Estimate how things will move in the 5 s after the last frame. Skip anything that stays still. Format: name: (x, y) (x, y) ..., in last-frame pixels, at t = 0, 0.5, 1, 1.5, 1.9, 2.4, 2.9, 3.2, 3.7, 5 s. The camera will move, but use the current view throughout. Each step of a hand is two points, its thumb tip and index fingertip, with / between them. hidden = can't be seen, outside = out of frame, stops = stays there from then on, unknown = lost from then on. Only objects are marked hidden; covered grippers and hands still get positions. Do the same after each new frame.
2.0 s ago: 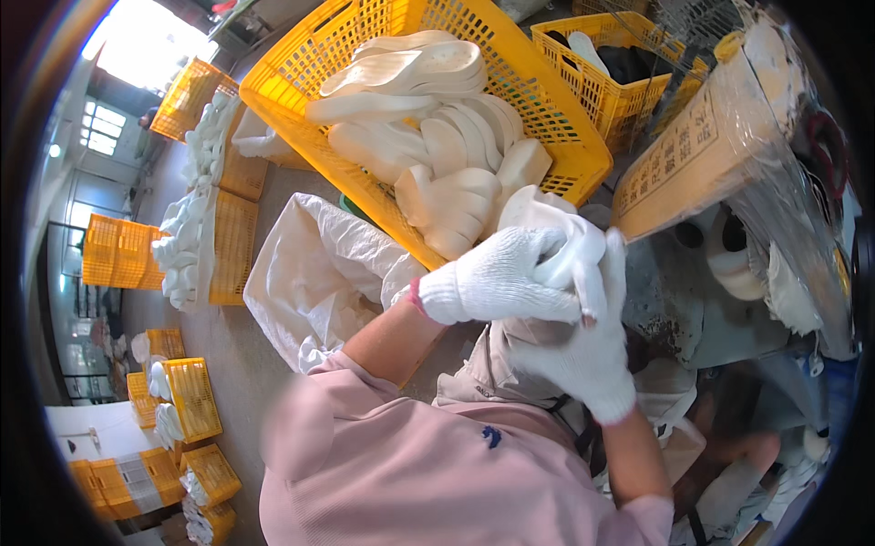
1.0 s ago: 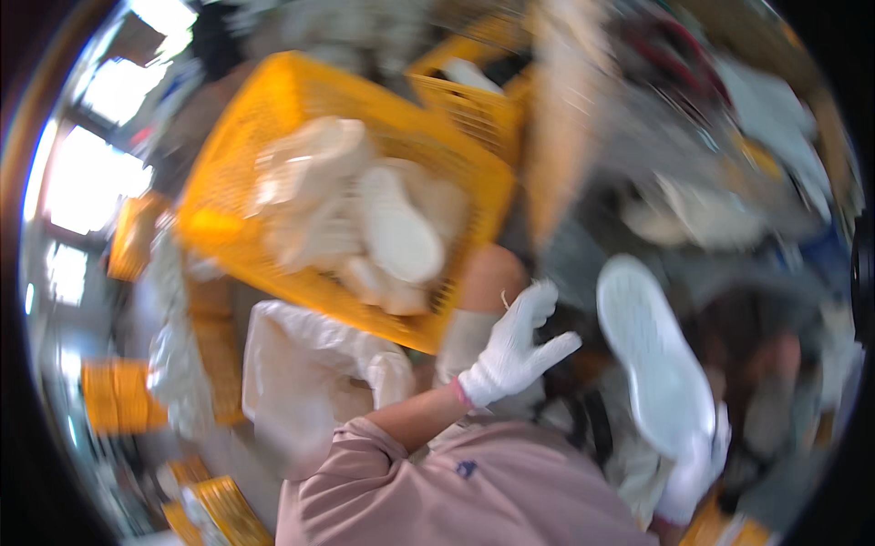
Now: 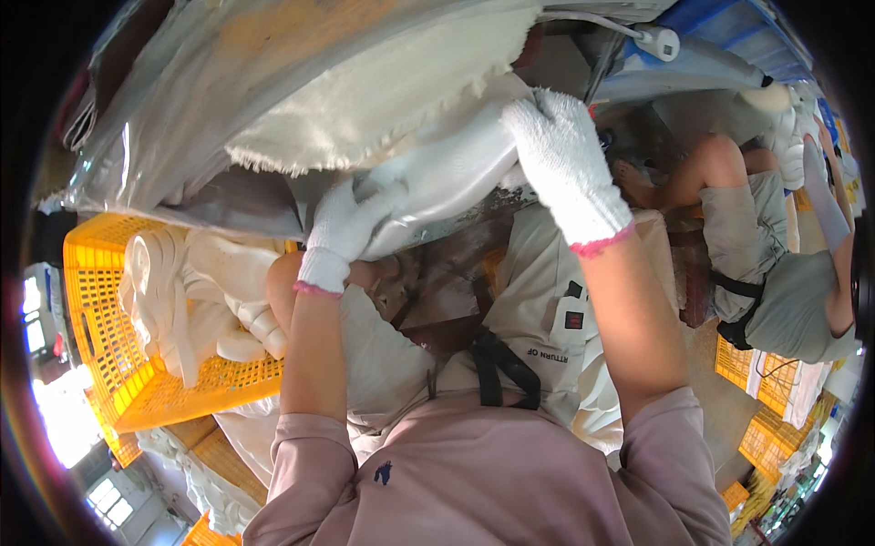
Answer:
white shoe sole: (437, 171) (544, 170) (475, 112) (505, 222) (449, 229) (440, 173) (436, 236) (448, 238) (421, 183) (438, 198)
left hand: (401, 193)/(387, 173) (520, 129)/(519, 130) (426, 113)/(436, 117) (491, 176)/(482, 159) (397, 156)/(461, 149) (417, 147)/(453, 153) (385, 131)/(444, 142) (391, 168)/(458, 177) (393, 154)/(427, 146) (389, 137)/(446, 116)
right hand: (508, 112)/(514, 123) (572, 220)/(602, 166) (520, 113)/(540, 113) (490, 134)/(516, 109) (479, 294)/(459, 254) (426, 207)/(440, 198) (376, 232)/(385, 195) (442, 331)/(459, 295) (393, 218)/(418, 186) (433, 248)/(445, 234)

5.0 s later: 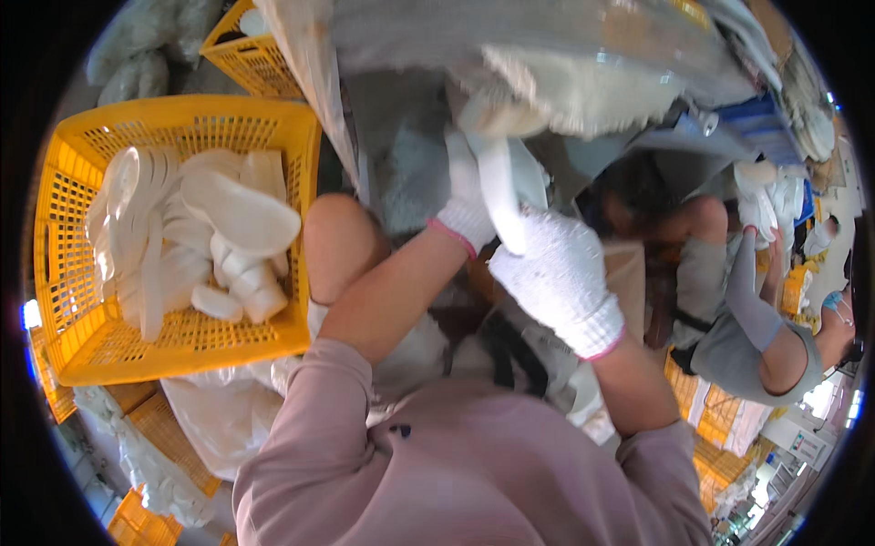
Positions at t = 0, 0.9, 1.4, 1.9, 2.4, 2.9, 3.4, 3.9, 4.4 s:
white shoe sole: (503, 184) (603, 248) hidden hidden hidden hidden hidden hidden hidden
white shoe sole: (241, 213) (241, 213) (216, 228) (612, 192) (525, 210) (549, 129) (550, 215) (495, 189) (497, 171)
left hand: (457, 117)/(515, 116) (403, 195)/(399, 187) (207, 255)/(209, 233) (543, 135)/(558, 136) (533, 190)/(528, 166) (515, 104)/(519, 109) (549, 169)/(540, 162) (459, 118)/(508, 123) (465, 131)/(500, 143)
right hand: (506, 225)/(518, 216) (581, 330)/(581, 313) (567, 317)/(578, 282) (630, 250)/(629, 226) (578, 145)/(573, 144) (592, 148)/(604, 143) (561, 188)/(570, 161) (506, 232)/(502, 191) (497, 195)/(509, 192)

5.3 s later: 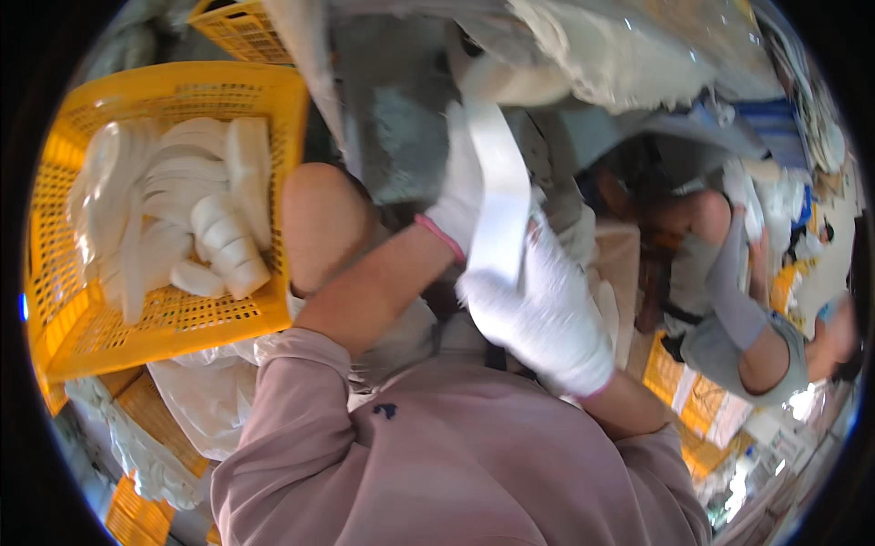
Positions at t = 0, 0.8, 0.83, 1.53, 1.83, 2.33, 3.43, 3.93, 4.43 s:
white shoe sole: (499, 191) (493, 145) (493, 152) (502, 136) (516, 165) (532, 199) hidden hidden hidden
white shoe sole: (104, 164) (104, 164) (104, 164) (104, 164) (104, 164) (104, 164) (93, 214) (575, 250) (565, 113)
left hand: (456, 111)/(509, 129) (453, 108)/(495, 110) (450, 107)/(498, 110) (462, 86)/(506, 84) (470, 98)/(542, 111) (458, 112)/(524, 112) (133, 216)/(121, 202) (499, 236)/(500, 212) (478, 85)/(474, 86)
right hand: (471, 258)/(495, 212) (477, 166)/(506, 141) (480, 172)/(509, 145) (514, 197)/(517, 176) (523, 227)/(525, 195) (520, 273)/(529, 257) (569, 278)/(586, 238) (622, 306)/(613, 291) (601, 143)/(603, 141)

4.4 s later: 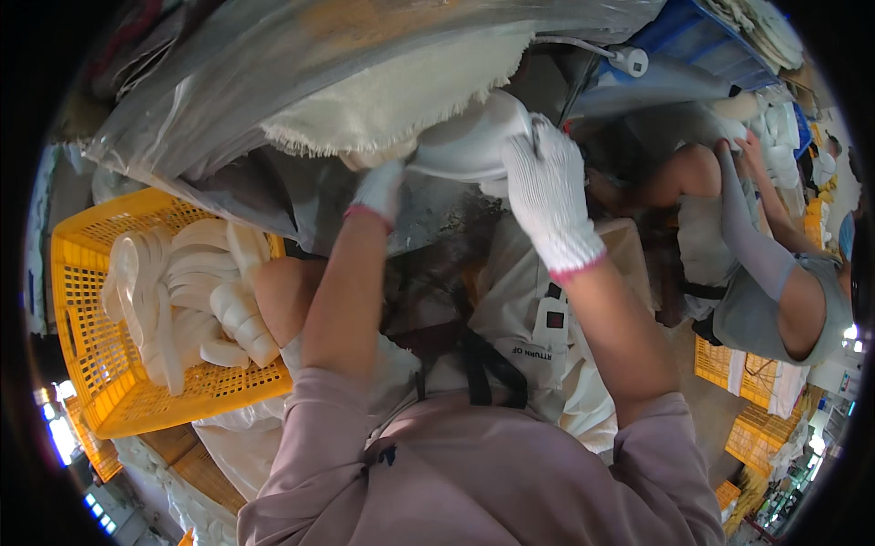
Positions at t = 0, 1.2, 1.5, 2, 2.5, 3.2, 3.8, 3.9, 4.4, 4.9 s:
white shoe sole: (468, 141) (477, 211) (419, 233) (395, 186) (385, 239) (396, 209) (383, 178) (387, 191) (383, 271) (449, 263)
left hand: (407, 137)/(410, 138) (494, 156)/(494, 158) (428, 165)/(457, 167) (388, 144)/(416, 140) (371, 138)/(411, 114) (374, 145)/(424, 139) (383, 162)/(402, 153) (399, 165)/(417, 160) (384, 152)/(407, 150) (393, 171)/(428, 157)
right hand: (511, 156)/(518, 151) (492, 211)/(502, 156) (478, 257)/(472, 238) (406, 210)/(423, 198) (390, 236)/(387, 208) (401, 239)/(412, 204) (379, 206)/(400, 181) (377, 211)/(403, 180) (391, 284)/(391, 231) (517, 303)/(537, 259)

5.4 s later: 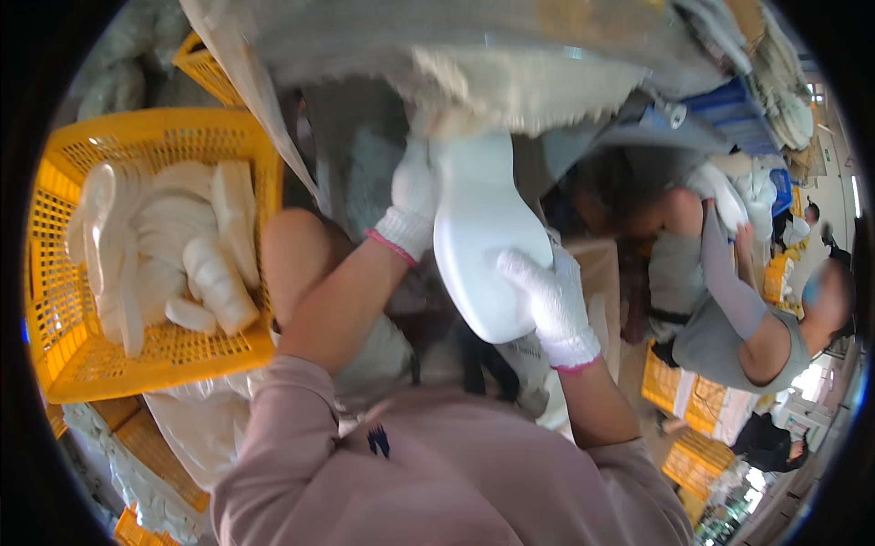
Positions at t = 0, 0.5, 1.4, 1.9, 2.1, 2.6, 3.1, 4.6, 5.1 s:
white shoe sole: (100, 207) (100, 207) (105, 208) (136, 264) (265, 314) (575, 188) (460, 224) (448, 165) (473, 251)
left hand: (423, 127)/(452, 123) (421, 157)/(455, 148) (119, 215)/(96, 183) (180, 293)/(145, 250) (228, 305)/(224, 257) (511, 141)/(525, 139) (440, 184)/(450, 163) (409, 117)/(451, 109) (419, 127)/(470, 142)
right hand: (498, 248)/(504, 225) (503, 300)/(524, 252) (611, 330)/(615, 324) (521, 288)/(536, 253) (454, 360)/(468, 298) (589, 247)/(587, 223) (495, 162)/(499, 151) (456, 208)/(453, 185) (435, 224)/(441, 187)

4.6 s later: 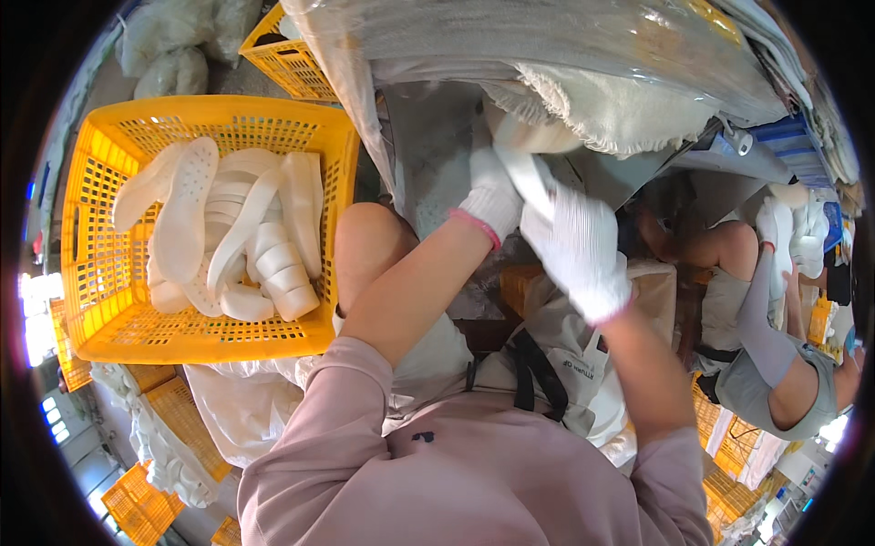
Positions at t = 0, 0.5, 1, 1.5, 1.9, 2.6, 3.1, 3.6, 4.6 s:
white shoe sole: (528, 177) (545, 265) (533, 238) (528, 179) (539, 230) (544, 195) (542, 231) (538, 223) (542, 255)
left hand: (488, 125)/(529, 121) (496, 135)/(545, 155) (478, 152)/(541, 165) (512, 153)/(512, 147) (477, 150)/(534, 162) (491, 145)/(572, 158) (487, 165)/(549, 181) (496, 146)/(523, 162) (488, 168)/(537, 168)
right hand: (532, 221)/(530, 198) (511, 235)/(519, 199) (524, 308)/(546, 272) (501, 208)/(529, 178) (518, 257)/(555, 207) (521, 255)/(535, 233) (532, 308)/(553, 271) (533, 254)/(540, 232) (568, 337)/(583, 305)

